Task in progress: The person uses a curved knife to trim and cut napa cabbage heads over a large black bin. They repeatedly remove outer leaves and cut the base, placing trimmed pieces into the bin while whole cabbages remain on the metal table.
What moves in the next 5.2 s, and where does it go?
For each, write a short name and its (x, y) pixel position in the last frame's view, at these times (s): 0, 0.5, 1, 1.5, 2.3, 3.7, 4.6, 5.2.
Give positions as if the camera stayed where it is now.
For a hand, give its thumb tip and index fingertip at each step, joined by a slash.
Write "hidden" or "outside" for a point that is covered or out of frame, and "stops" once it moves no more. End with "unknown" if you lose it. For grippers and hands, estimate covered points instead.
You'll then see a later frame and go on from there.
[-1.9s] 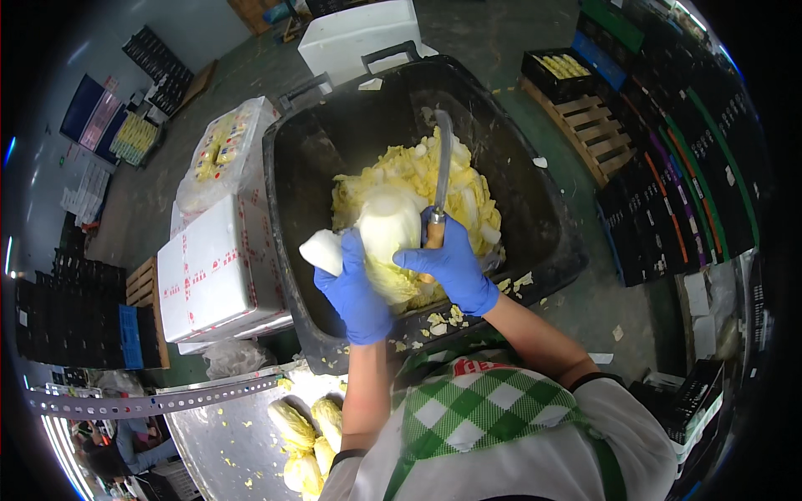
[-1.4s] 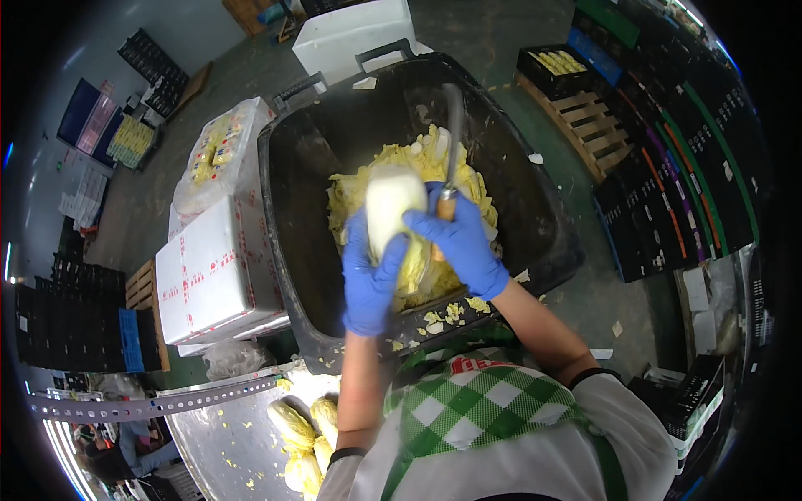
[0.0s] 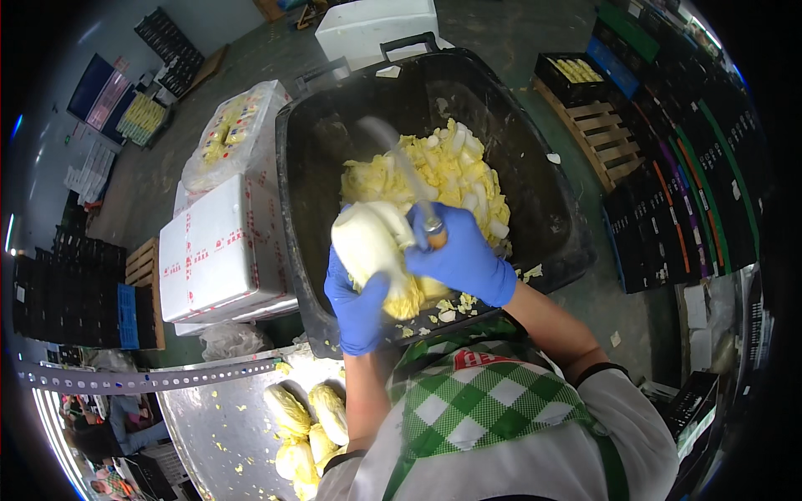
curved knife with wooden handle: (409, 175) (405, 170) (428, 153) (442, 127) (416, 142) (426, 206) (452, 233) (391, 197)
napa cabbage head: (376, 254) (369, 267) (398, 258) (383, 277) (387, 287) (382, 279) (395, 296) (345, 342)
left hand: (376, 272)/(346, 229) (349, 277)/(347, 210) (408, 273)/(365, 222) (358, 264)/(375, 234) (377, 287)/(370, 240) (400, 302)/(351, 218) (422, 318)/(391, 272) (365, 351)/(340, 321)
right hand: (409, 252)/(416, 229) (403, 260)/(410, 255) (425, 221)/(434, 213) (457, 166)/(468, 153) (449, 182)/(454, 168) (429, 316)/(435, 284) (431, 249)/(441, 239) (397, 282)/(389, 267)

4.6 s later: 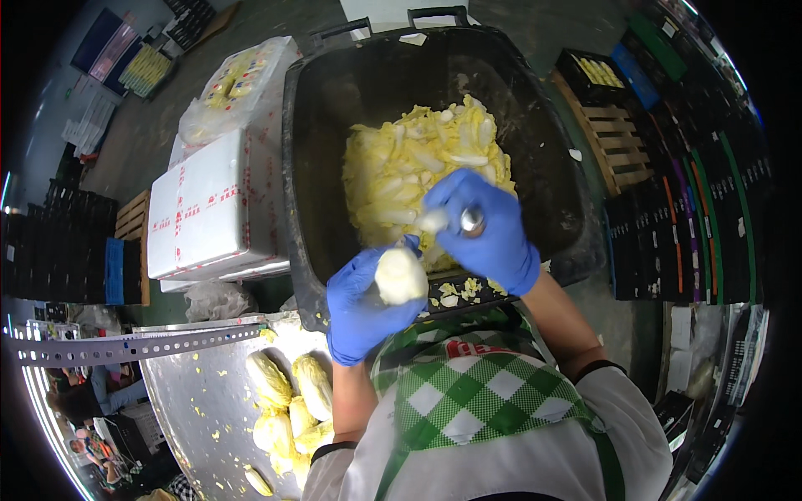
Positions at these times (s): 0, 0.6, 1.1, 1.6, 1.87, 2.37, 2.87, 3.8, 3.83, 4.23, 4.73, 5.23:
curved knife with wooden handle: (471, 215) (410, 167) (355, 199) (383, 253) (377, 216) (440, 185) (471, 109) (410, 269) (410, 268) (402, 250) (447, 151) (453, 151)
napa cabbage head: (401, 276) (341, 319) hidden hidden hidden hidden hidden hidden hidden hidden hidden hidden
napa cabbage head: (313, 386) (313, 386) (313, 386) (279, 370) (370, 290) (404, 239) (415, 253) (415, 256) (415, 257) (407, 246) (397, 214) (391, 214)
left hand: (428, 303)/(400, 249) (362, 332)/(337, 296) (284, 460)/(274, 457) (307, 380)/(271, 365) (362, 317)/(325, 276) (348, 241)/(389, 209) (441, 300)/(410, 209) (440, 291)/(400, 221) (440, 289)/(399, 220) (434, 279)/(390, 216) (440, 251)/(368, 187) (402, 239)/(358, 188)
right hand: (445, 229)/(460, 220) (403, 260)/(397, 243) (374, 265)/(372, 264) (385, 291)/(388, 313) (402, 254)/(373, 271) (442, 258)/(435, 228) (484, 146)/(503, 141) (477, 247)/(483, 241) (476, 247)/(483, 240) (468, 246)/(477, 236) (444, 238)/(450, 209) (420, 243)/(431, 218)

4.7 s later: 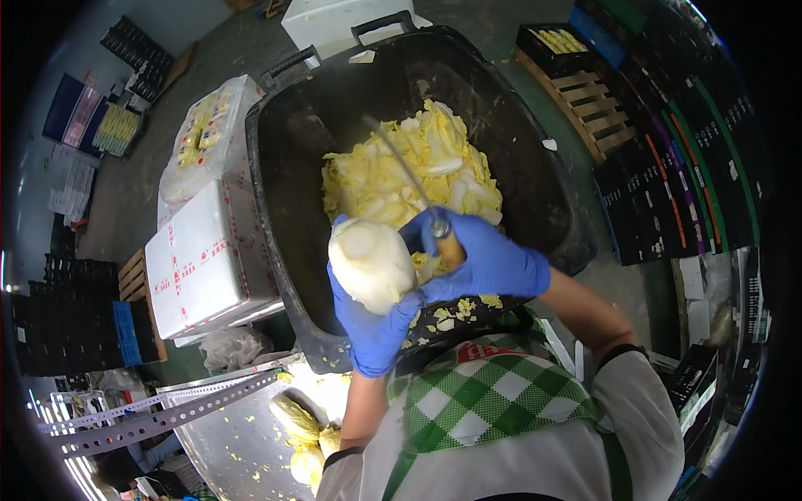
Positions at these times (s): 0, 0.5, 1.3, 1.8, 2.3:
curved knife with wooden handle: (412, 183) (419, 181) (353, 187) (386, 232) (327, 379)
napa cabbage head: (371, 264) (367, 263) (355, 276) (349, 303) (307, 412)
left hand: (420, 294)/(341, 237) (381, 289)/(331, 239) (323, 274)/(304, 246) (336, 305)/(317, 277) (315, 402)/(292, 412)
right hand: (425, 273)/(427, 240) (403, 281)/(409, 253) (401, 268)/(406, 230) (399, 289)/(402, 283) (350, 403)/(356, 389)

